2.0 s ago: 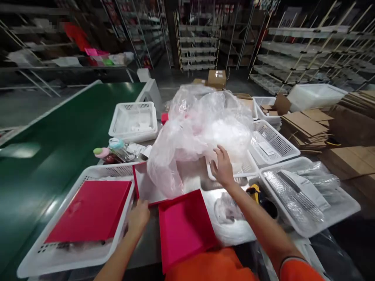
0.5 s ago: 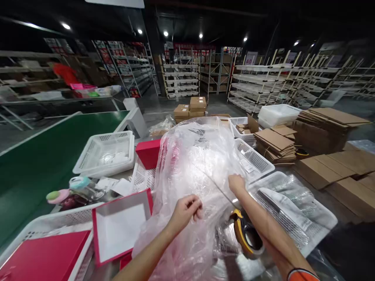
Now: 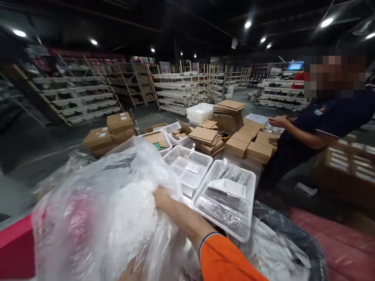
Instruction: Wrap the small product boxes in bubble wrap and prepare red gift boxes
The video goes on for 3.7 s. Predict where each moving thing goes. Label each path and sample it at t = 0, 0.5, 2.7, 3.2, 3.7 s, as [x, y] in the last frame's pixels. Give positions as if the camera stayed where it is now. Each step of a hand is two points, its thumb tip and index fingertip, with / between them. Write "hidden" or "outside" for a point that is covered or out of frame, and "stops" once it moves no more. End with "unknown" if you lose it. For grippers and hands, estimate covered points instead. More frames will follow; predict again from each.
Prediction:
large clear plastic bag of white shredded paper: [118, 237] [120, 233] outside outside outside
handful of white shredded paper: hidden hidden [94, 171] [117, 125] outside

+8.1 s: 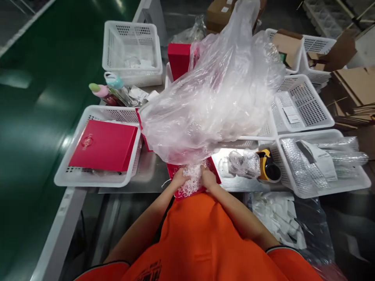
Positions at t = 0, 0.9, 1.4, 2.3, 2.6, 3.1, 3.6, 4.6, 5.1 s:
large clear plastic bag of white shredded paper: [214, 101] [214, 101] [214, 101] [214, 101] [214, 101] [214, 101] [214, 101] [227, 100] [222, 89]
red gift box base: [193, 176] [193, 176] [193, 176] [193, 179] [189, 180] [186, 174] stops
red gift box lid with white lining: [142, 130] [142, 130] [142, 130] [142, 130] [142, 130] [142, 130] [142, 130] [142, 95] [153, 178]
small bubble-wrapped product: [250, 165] [250, 165] [250, 165] [272, 167] [218, 176] [179, 177] [176, 173] [178, 178] hidden
right hand: [204, 175]/[202, 167] [207, 166]/[205, 164] [205, 176]/[202, 175] [275, 175]/[277, 179] [231, 170]/[229, 168] [183, 186]/[180, 183] [182, 163]/[171, 156] [210, 149]/[209, 152] [188, 166]/[184, 155]

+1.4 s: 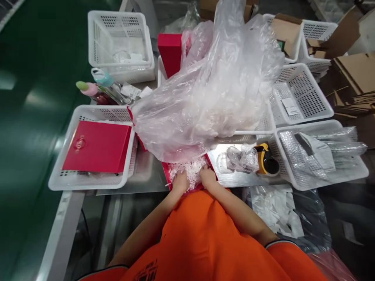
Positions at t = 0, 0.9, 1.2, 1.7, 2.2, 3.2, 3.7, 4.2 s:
large clear plastic bag of white shredded paper: [211, 98] [211, 98] [211, 98] [211, 98] [211, 98] [222, 93] [212, 80] [212, 80]
red gift box lid with white lining: [135, 129] [135, 129] [135, 129] [135, 129] [135, 129] [130, 92] [148, 179] [169, 191]
small bubble-wrapped product: [248, 159] [270, 161] [216, 173] [177, 176] [174, 172] [175, 177] hidden hidden
left hand: [186, 178]/[187, 171] [171, 176]/[163, 165] [169, 177]/[170, 169] [165, 172]/[169, 167] [187, 173]/[193, 169] [84, 107]/[85, 106] unknown
right hand: [203, 173]/[200, 171] [274, 170]/[276, 173] [229, 166]/[227, 165] [181, 184]/[178, 181] [179, 162]/[168, 154] [206, 145]/[206, 149] [182, 166]/[179, 154] [194, 175]/[191, 173]

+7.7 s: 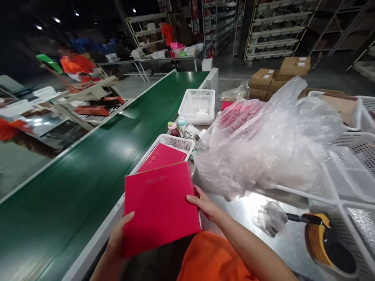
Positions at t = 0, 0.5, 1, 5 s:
red gift box lid with white lining: [161, 207] [157, 173] [156, 154] [157, 152]
closed red gift box: [227, 106] [227, 106] [227, 106] [209, 202]
right hand: [186, 199]/[187, 187] [184, 171]/[192, 156] [301, 167]/[301, 165] unknown

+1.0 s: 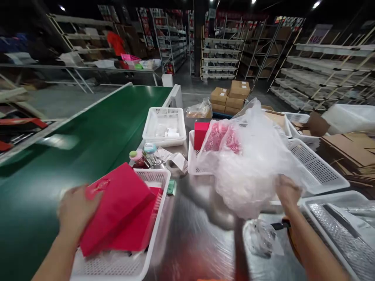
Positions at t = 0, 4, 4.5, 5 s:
large clear plastic bag of white shredded paper: [249, 168] [256, 177] stops
red gift box base: [126, 226] [130, 243] stops
red gift box lid with white lining: [112, 205] [116, 220] stops
closed red gift box: [201, 134] [210, 273] [205, 256] [200, 241]
left hand: [104, 188]/[96, 185] [183, 258]/[174, 247] [160, 249]/[167, 237] [150, 237]/[165, 220]

